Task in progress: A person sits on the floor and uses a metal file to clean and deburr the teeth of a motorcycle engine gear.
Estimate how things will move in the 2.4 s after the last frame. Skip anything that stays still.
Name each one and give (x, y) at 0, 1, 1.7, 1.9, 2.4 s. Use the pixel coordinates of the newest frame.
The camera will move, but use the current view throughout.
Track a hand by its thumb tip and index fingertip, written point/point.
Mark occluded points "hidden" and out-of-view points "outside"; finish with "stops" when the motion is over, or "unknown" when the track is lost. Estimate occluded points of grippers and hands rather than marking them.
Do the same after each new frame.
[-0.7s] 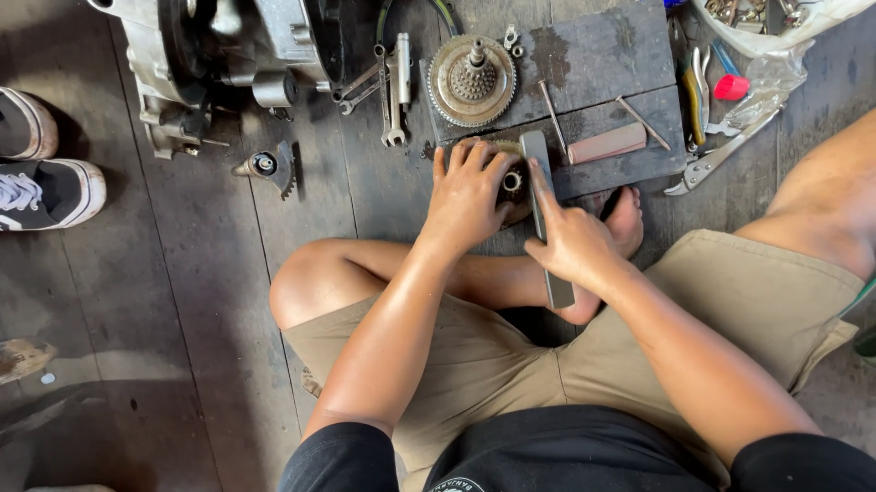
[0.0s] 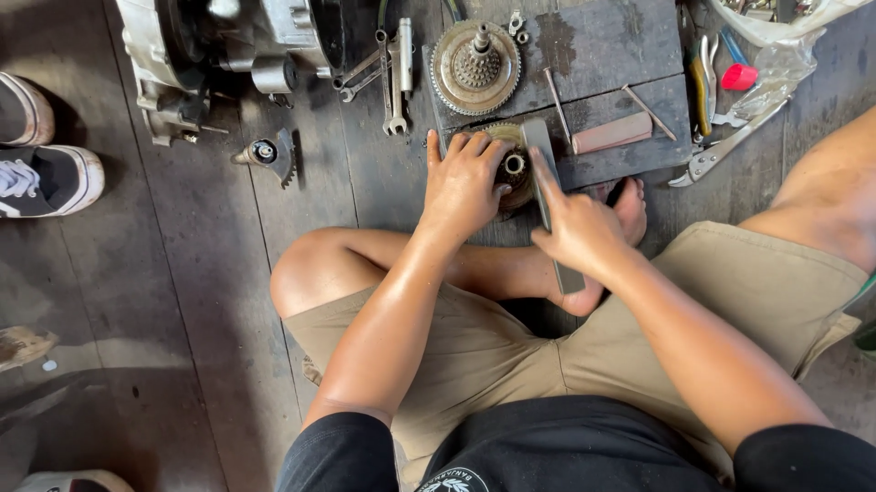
flat gray metal file: (552, 206) (562, 217) (559, 227) (553, 207) (558, 221)
left hand: (501, 193)/(501, 151) (515, 192)/(512, 146) (510, 191)/(504, 150) (519, 189)/(496, 152) (520, 198)/(500, 157)
right hand: (545, 233)/(536, 150) (554, 245)/(547, 163) (554, 253)/(547, 172) (545, 236)/(539, 151) (551, 246)/(542, 169)

